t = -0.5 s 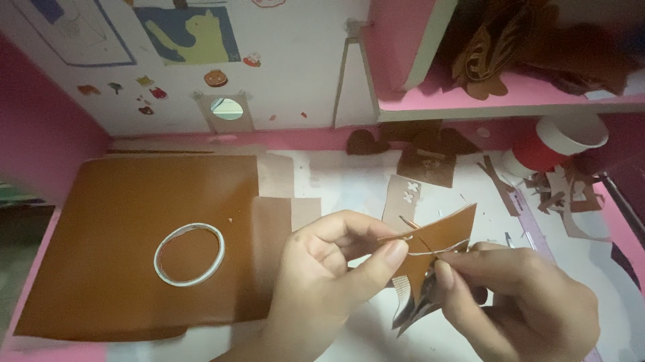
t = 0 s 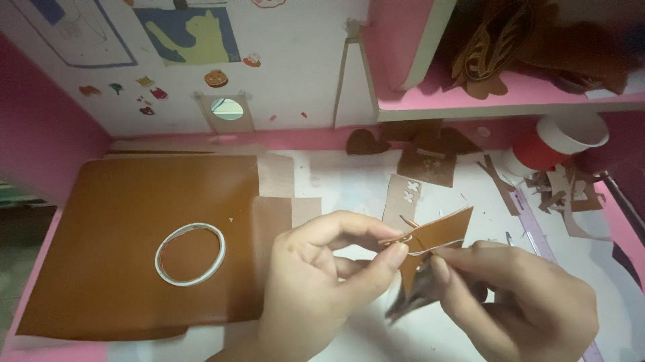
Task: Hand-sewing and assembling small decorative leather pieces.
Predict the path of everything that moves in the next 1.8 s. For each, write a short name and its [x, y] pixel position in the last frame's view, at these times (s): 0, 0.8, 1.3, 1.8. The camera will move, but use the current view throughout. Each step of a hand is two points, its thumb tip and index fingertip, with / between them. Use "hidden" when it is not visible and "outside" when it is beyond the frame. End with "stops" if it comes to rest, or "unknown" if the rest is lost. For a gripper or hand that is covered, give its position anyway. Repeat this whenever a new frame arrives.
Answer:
small brown stitched leather piece: [431, 244] [420, 231] [358, 218] [340, 216]
left hand: [395, 264]/[395, 240] [390, 275]/[401, 258] [353, 231]/[363, 225] [347, 234]/[358, 231]
right hand: [432, 271]/[443, 263] [419, 259]/[435, 257] [360, 225]/[362, 224] [349, 236]/[354, 233]

